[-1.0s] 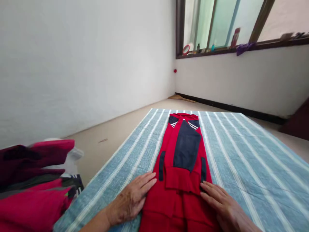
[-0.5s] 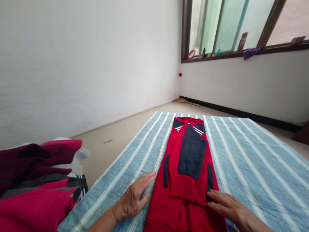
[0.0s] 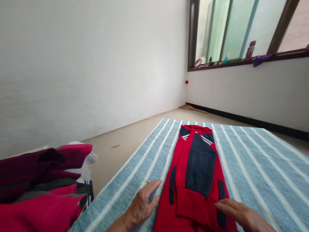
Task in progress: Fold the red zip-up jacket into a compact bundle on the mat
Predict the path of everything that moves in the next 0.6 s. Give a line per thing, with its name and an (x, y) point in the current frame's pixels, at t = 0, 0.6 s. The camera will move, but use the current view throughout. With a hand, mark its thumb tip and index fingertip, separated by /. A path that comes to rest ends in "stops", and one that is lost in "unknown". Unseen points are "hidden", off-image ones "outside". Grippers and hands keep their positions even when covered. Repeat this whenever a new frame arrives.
left hand: (156, 198)/(162, 182) (170, 165)/(170, 159)
right hand: (227, 226)/(214, 210) (200, 213)/(194, 195)

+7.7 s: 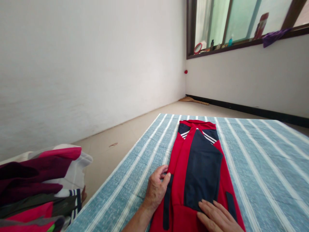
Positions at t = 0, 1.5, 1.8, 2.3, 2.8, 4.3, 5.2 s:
red zip-up jacket with navy panels: (197, 177) (197, 178) (197, 178) (197, 178) (197, 178) (197, 179) (199, 208)
left hand: (169, 174)/(169, 166) (168, 174)/(169, 166) (169, 174)/(169, 166) (169, 173)/(169, 166) (169, 173)/(169, 166) (168, 174)/(169, 167) (159, 191)/(167, 182)
right hand: outside/(196, 215) outside/(197, 216) (206, 231)/(196, 215) (207, 231)/(197, 215) outside/(196, 216) outside/(196, 216) outside

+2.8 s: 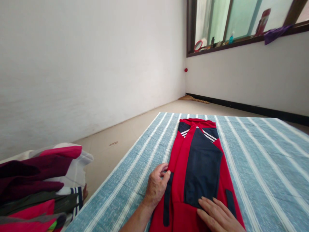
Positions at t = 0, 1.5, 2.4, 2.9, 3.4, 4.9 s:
red zip-up jacket with navy panels: (197, 176) (197, 177) (198, 205) (198, 205) (198, 205) (207, 228)
left hand: (169, 171)/(169, 164) (168, 172)/(169, 165) (159, 188)/(167, 180) outside/(161, 216) outside/(165, 219) outside
right hand: outside/(196, 213) outside/(195, 212) outside unknown

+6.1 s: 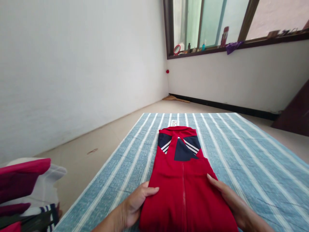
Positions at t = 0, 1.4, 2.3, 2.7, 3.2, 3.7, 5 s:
red zip-up jacket with navy panels: (183, 182) (184, 185) (185, 189) (184, 184) stops
left hand: (162, 186)/(168, 180) (149, 218)/(148, 193) (150, 214)/(149, 191) (158, 183)/(158, 174) (154, 176)/(152, 168) (173, 188)/(179, 172) (151, 192)/(161, 176)
right hand: (206, 175)/(197, 182) (231, 222)/(227, 188) (228, 211)/(225, 191) (209, 178)/(210, 166) (211, 177)/(209, 167) (189, 188)/(186, 170) outside/(217, 198)

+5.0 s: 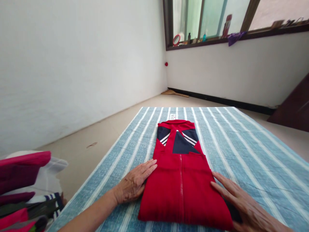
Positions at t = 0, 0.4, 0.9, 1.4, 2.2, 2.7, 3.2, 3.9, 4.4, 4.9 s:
red zip-up jacket with navy panels: (182, 174) (182, 174) (182, 174) (182, 174) (182, 170) (181, 169) (183, 170) (179, 147) stops
left hand: (149, 181)/(159, 167) (149, 184)/(158, 166) (152, 182)/(159, 161) (152, 177)/(160, 160) (154, 172)/(160, 157) (156, 169)/(163, 161) (154, 180)/(162, 167) (160, 142)/(163, 148) (161, 144)/(159, 146) (186, 140)/(180, 130)
right hand: (225, 216)/(212, 186) (220, 207)/(211, 184) (209, 177)/(199, 163) (205, 182)/(196, 165) (206, 177)/(196, 163) (206, 178)/(196, 163) (213, 187)/(200, 170) (194, 140)/(191, 144) (195, 143)/(193, 142) (194, 139)/(196, 140)

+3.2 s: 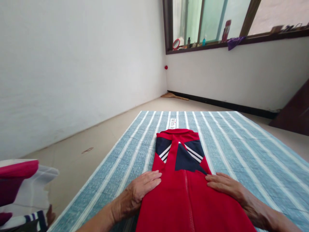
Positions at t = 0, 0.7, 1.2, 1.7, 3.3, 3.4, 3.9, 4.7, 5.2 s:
red zip-up jacket with navy panels: (186, 186) (182, 157) (181, 158) (183, 159) (183, 162) (183, 163) (182, 160) (187, 148) (188, 186)
left hand: (154, 199)/(163, 184) (161, 153)/(164, 159) (161, 154)/(159, 156) (190, 149)/(182, 138) (154, 139)/(154, 145) (154, 137)/(154, 145) (162, 137)/(161, 138) (154, 168)/(151, 142) (146, 218)/(146, 197)
right hand: (224, 210)/(208, 188) (198, 149)/(195, 154) (200, 153)/(197, 151) (198, 148)/(200, 149) (194, 136)/(197, 145) (194, 136)/(196, 144) (194, 136)/(194, 139) (218, 153)/(215, 137) (243, 213)/(225, 198)

